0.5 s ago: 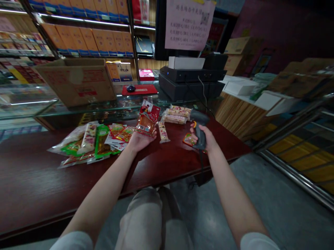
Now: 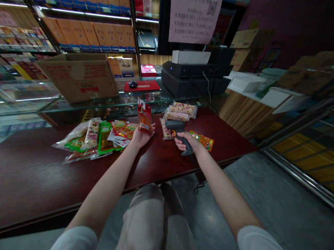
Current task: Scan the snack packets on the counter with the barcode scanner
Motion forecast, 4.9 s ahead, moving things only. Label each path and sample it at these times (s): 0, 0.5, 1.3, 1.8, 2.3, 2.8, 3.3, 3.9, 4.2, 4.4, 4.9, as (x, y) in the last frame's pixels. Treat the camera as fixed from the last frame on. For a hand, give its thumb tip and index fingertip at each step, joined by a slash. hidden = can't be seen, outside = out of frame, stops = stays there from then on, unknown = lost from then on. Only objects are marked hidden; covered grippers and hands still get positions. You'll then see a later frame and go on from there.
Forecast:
gray barcode scanner: (181, 134) (187, 132) (213, 129) (206, 134) (200, 139) (208, 134) (222, 129) (220, 128) (219, 128) (215, 130) (206, 133)
red snack packet: (145, 115) (145, 114) (124, 130) stops
orange snack packet: (203, 141) (203, 141) (203, 141) (203, 141) (203, 141) (203, 141) (203, 141) (210, 140) (197, 130) (177, 127) (169, 123)
wrapped nougat bar: (165, 129) (165, 129) (167, 125) (170, 126) (168, 122) (129, 120) (138, 121) stops
left hand: (144, 124)/(151, 121) (141, 121)/(143, 116) (172, 132)/(168, 127) (164, 128)/(170, 126) (166, 129)/(167, 122) (137, 125)/(133, 118) (136, 123)/(127, 116) (197, 144)/(196, 134) (183, 132)/(177, 134) (166, 122)/(168, 128) (170, 131)/(168, 126)
right hand: (178, 134)/(174, 136) (185, 130)/(179, 130) (210, 126)/(205, 126) (204, 131)/(199, 135) (198, 138)/(195, 141) (206, 132)/(203, 136) (224, 125)/(218, 126) (221, 124)/(215, 126) (220, 124)/(215, 126) (215, 127)/(208, 128) (205, 131)/(199, 133)

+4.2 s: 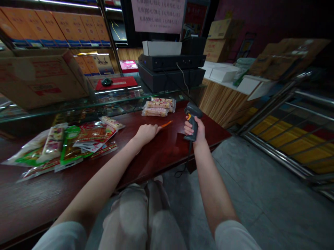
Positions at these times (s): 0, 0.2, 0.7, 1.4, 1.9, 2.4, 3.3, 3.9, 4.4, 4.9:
gray barcode scanner: (193, 119) (188, 122) (180, 126) (182, 125) (183, 124) (185, 123) (181, 126) (180, 126) (177, 130) (180, 127)
orange snack packet: (165, 125) (143, 124) (133, 121) (125, 118) (94, 127) (104, 129) stops
wrapped nougat bar: (155, 112) (155, 112) (155, 112) (155, 112) (155, 112) (155, 110) (139, 120) (144, 121) (144, 121) (141, 121)
left hand: (160, 128)/(156, 131) (141, 120)/(145, 126) (145, 129)/(144, 124) (125, 126)/(129, 113) (124, 126)/(117, 118) (151, 112)/(152, 108) (140, 121)/(143, 120) (144, 127)/(142, 119) (142, 127)/(139, 121) (139, 123)/(136, 119)
right hand: (193, 116)/(188, 118) (188, 119)/(183, 121) (179, 124)/(174, 127) (180, 123)/(175, 125) (181, 122)/(177, 124) (183, 120)/(179, 122) (179, 123)/(175, 127) (178, 124)/(174, 127) (176, 128)/(172, 132) (178, 126)/(174, 129)

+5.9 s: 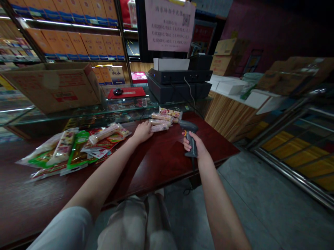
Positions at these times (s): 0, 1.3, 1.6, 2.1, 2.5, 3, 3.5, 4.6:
gray barcode scanner: (190, 136) (182, 116) (179, 117) (180, 125) (168, 125) (147, 134) (171, 130) (177, 127)
wrapped nougat bar: (159, 128) (109, 130) (104, 135) stops
wrapped nougat bar: (161, 122) (161, 122) (161, 122) (162, 136) (131, 126) (120, 130) (108, 127) (103, 128)
wrapped nougat bar: (162, 117) (162, 117) (162, 117) (162, 117) (162, 117) (162, 117) (162, 117) (144, 124)
left hand: (151, 132)/(152, 127) (98, 131)/(95, 124) (143, 127)/(145, 120) (155, 139)/(154, 135) (126, 132)/(123, 127) (118, 135)/(119, 128) (104, 132)/(98, 127) (142, 134)/(141, 126)
right hand: (188, 132)/(184, 134) (178, 112)/(178, 113) (175, 114)/(175, 114) (176, 123)/(177, 123) (164, 126)/(164, 125) (144, 136)/(142, 135) (167, 123)/(164, 127) (173, 123)/(171, 126)

